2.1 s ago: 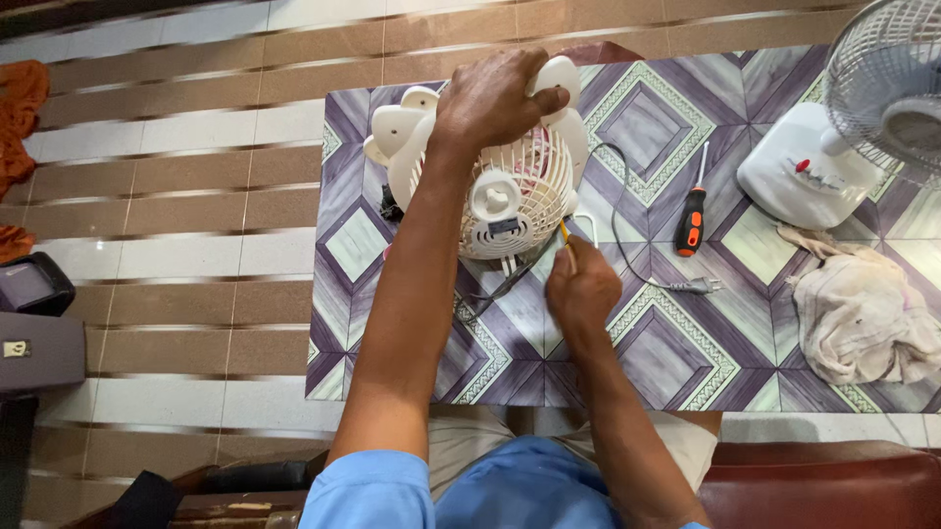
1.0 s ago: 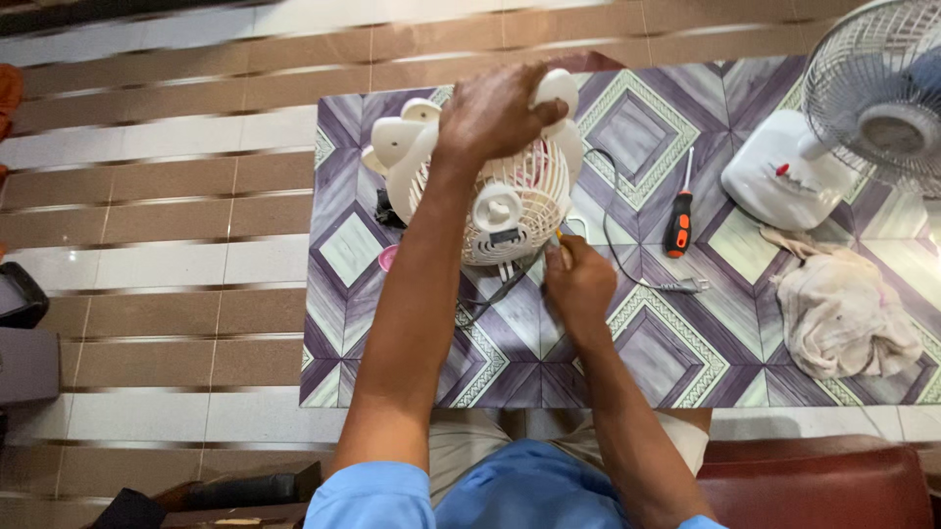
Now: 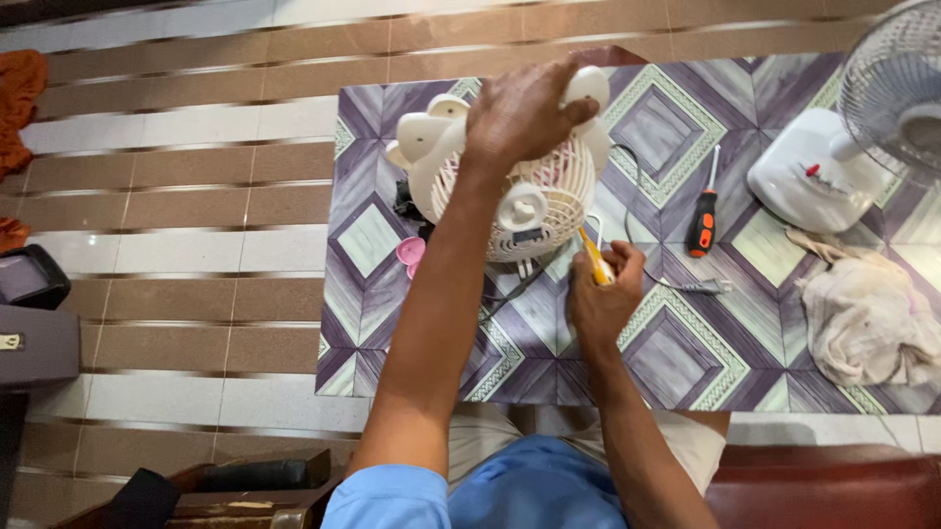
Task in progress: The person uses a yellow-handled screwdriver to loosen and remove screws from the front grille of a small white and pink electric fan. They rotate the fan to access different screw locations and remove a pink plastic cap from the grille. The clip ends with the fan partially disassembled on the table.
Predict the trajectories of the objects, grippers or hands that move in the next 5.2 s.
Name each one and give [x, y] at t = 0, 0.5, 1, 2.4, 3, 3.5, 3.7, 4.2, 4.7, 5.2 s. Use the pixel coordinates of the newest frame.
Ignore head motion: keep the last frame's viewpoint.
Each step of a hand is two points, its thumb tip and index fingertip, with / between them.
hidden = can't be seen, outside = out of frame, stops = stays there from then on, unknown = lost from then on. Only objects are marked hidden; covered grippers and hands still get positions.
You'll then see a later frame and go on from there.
small white and pink fan: [515, 176] [515, 178] [521, 177] [523, 164] stops
left hand: [597, 107]/[575, 54] [603, 110]/[583, 70] [599, 109]/[589, 65] [610, 97]/[588, 61] [607, 96]/[577, 73] [610, 94]/[578, 74] [611, 95]/[576, 76] [607, 92]/[571, 73] [611, 92]/[578, 62] [607, 94]/[575, 71]
right hand: [585, 249]/[611, 247] [613, 249]/[613, 252] [615, 254]/[609, 256] [594, 253]/[614, 249] [613, 249]/[632, 242] [599, 246]/[626, 237] [620, 247]/[615, 246] [595, 251]/[614, 248] [592, 251]/[586, 250] [586, 250]/[619, 239]

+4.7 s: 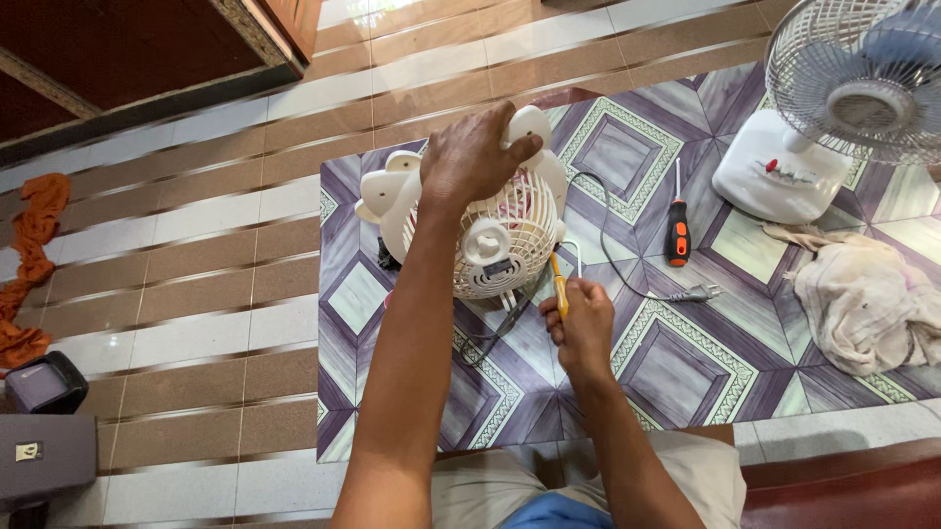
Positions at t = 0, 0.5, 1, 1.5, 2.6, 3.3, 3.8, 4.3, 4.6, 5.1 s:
small white and pink fan: [479, 210] [479, 209] [479, 208] [479, 217] [474, 254] [485, 204] [481, 214] [510, 240] [522, 242] [513, 219]
left hand: [544, 140]/[513, 119] [541, 142]/[512, 127] [544, 145]/[513, 123] [543, 161]/[519, 128] [514, 229]/[495, 190] [502, 179]/[466, 137] [433, 236]/[417, 212] [527, 359]/[533, 340] [519, 361]/[530, 345] [473, 254]/[454, 228]
right hand: [566, 285]/[564, 285] [560, 285]/[590, 270] [564, 284]/[570, 280] [553, 292]/[569, 282] [570, 290]/[577, 285] [571, 292]/[577, 287] [568, 264]/[558, 267] [549, 254]/[529, 243] [562, 262]/[542, 250] [575, 272]/[552, 270]

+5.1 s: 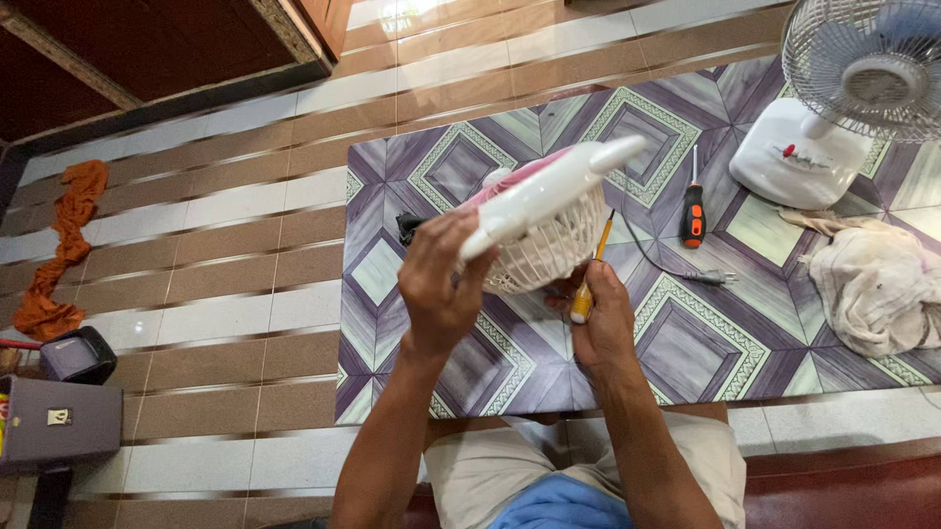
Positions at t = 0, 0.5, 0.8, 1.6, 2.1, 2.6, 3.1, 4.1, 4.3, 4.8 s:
small white and pink fan: [537, 213] [519, 206] [507, 206] [506, 215] [498, 218] [511, 212] [502, 216] stops
yellow-handled screwdriver: [593, 270] [598, 259] [580, 246] [594, 222] [590, 217] [590, 212] [594, 220] [596, 220] [613, 220] [604, 218]
left hand: [498, 243]/[480, 217] [467, 198]/[451, 180] [451, 199]/[436, 184] [436, 222]/[414, 217] [420, 229]/[406, 222] [534, 183]/[515, 139] [570, 188]/[556, 136] [566, 196]/[556, 140] [566, 194]/[555, 136] [531, 207]/[504, 172]
right hand: [597, 268]/[574, 265] [588, 268]/[574, 273] [570, 266]/[580, 242] [587, 238]/[592, 215] [584, 233]/[588, 212] [594, 229]/[585, 216] [623, 229]/[619, 210] [631, 232]/[626, 222] [619, 225]/[663, 216] [619, 230]/[649, 219]

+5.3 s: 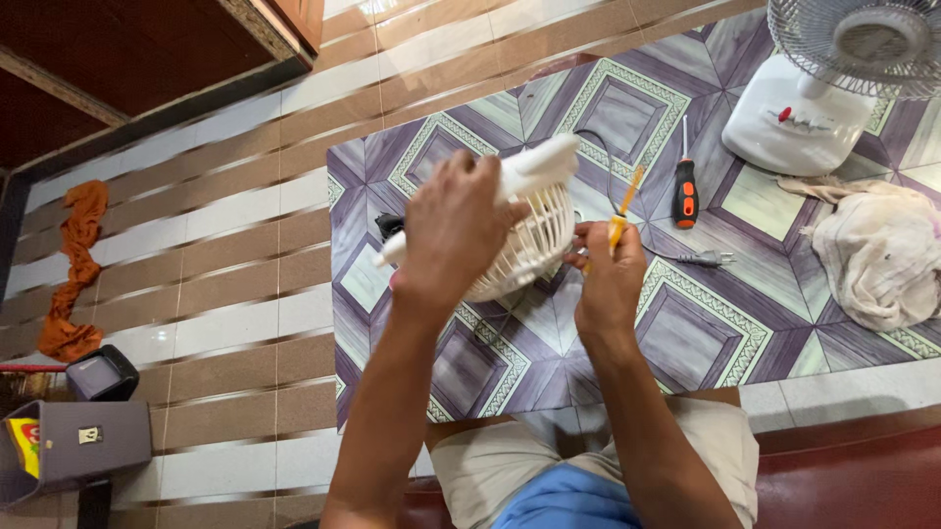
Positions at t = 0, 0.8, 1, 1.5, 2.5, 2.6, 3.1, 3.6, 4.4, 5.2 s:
small white and pink fan: [493, 217] [485, 228] [481, 225] [480, 225] [453, 205] [449, 204] [492, 210] [496, 212] [466, 175] [370, 195]
yellow-handled screwdriver: [620, 217] [613, 227] [623, 231] [643, 243] [598, 245] [596, 248] [590, 240] [574, 246] [580, 278] [524, 247]
left hand: [529, 213]/[492, 180] [541, 289]/[545, 252] [542, 280]/[541, 247] [537, 277]/[535, 249] [493, 242]/[477, 204] [480, 230]/[456, 184] [472, 204]/[462, 160] [421, 153]/[407, 175] [393, 211]/[399, 198] [285, 270]/[293, 244]
right hand: [600, 222]/[594, 225] [611, 227]/[587, 221] [624, 226]/[603, 231] [630, 242]/[626, 242] [578, 253]/[581, 259] [576, 257]/[578, 262] [576, 236]/[563, 238] [562, 246]/[547, 242] [562, 288]/[576, 295] [513, 258]/[531, 257]

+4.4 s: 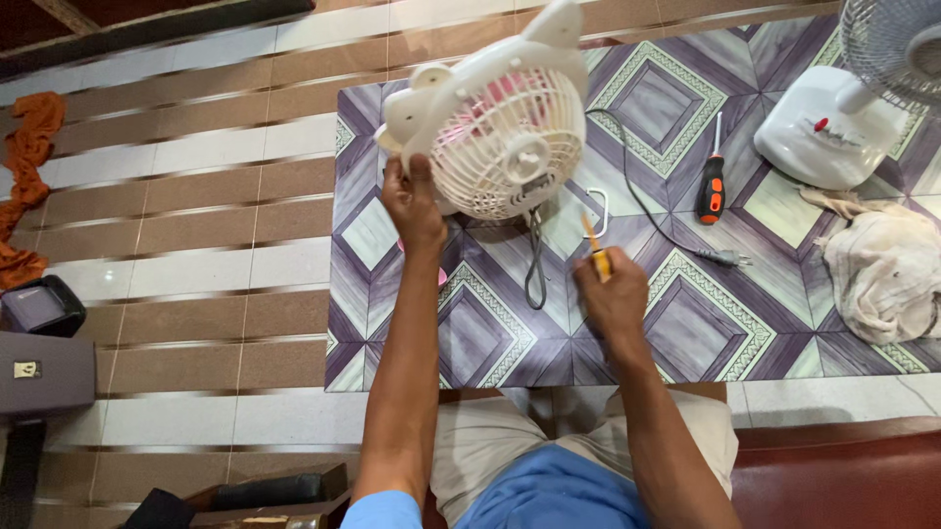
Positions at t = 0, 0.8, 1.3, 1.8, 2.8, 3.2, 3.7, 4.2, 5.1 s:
small white and pink fan: [497, 129] [391, 136] [393, 138] [415, 125] [451, 147] [463, 150] [473, 159] [471, 162] [487, 183]
yellow-handled screwdriver: [597, 253] [541, 215] [513, 226] [542, 219] [620, 202] [595, 184] [593, 192] [596, 194] [593, 210]
left hand: [416, 157]/[421, 145] [295, 205]/[304, 179] [297, 204]/[308, 184] [319, 198]/[337, 183] [358, 190]/[378, 170] [370, 187]/[388, 166] [379, 187]/[395, 180] [379, 188]/[393, 175] [322, 169]/[377, 188]
right hand: [577, 261]/[589, 270] [529, 225]/[547, 227] [515, 232]/[528, 235] [513, 201]/[521, 198] [610, 217]/[621, 196] [591, 199]/[602, 172] [591, 201]/[598, 184] [596, 202]/[600, 188] [602, 200]/[589, 196]

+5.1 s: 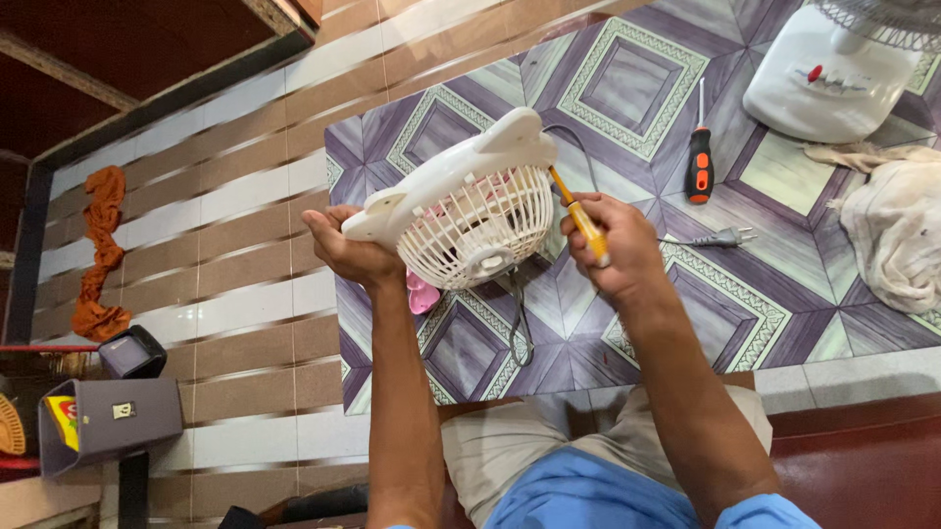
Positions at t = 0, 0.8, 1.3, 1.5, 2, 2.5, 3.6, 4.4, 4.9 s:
small white and pink fan: [463, 203] [463, 202] [466, 195] [468, 197] [460, 200] [454, 207] [444, 218] stops
left hand: [299, 219]/[356, 226] [306, 222]/[357, 229] [465, 165]/[434, 137] [517, 138]/[492, 120] [512, 140]/[488, 130] [512, 145]/[486, 132] [510, 156]/[487, 140] stops
right hand: [584, 202]/[570, 199] [582, 192]/[573, 189] [589, 197]/[569, 200] [588, 194]/[569, 201] [597, 199]/[566, 211] [585, 207]/[593, 203] [575, 212]/[589, 212] stops

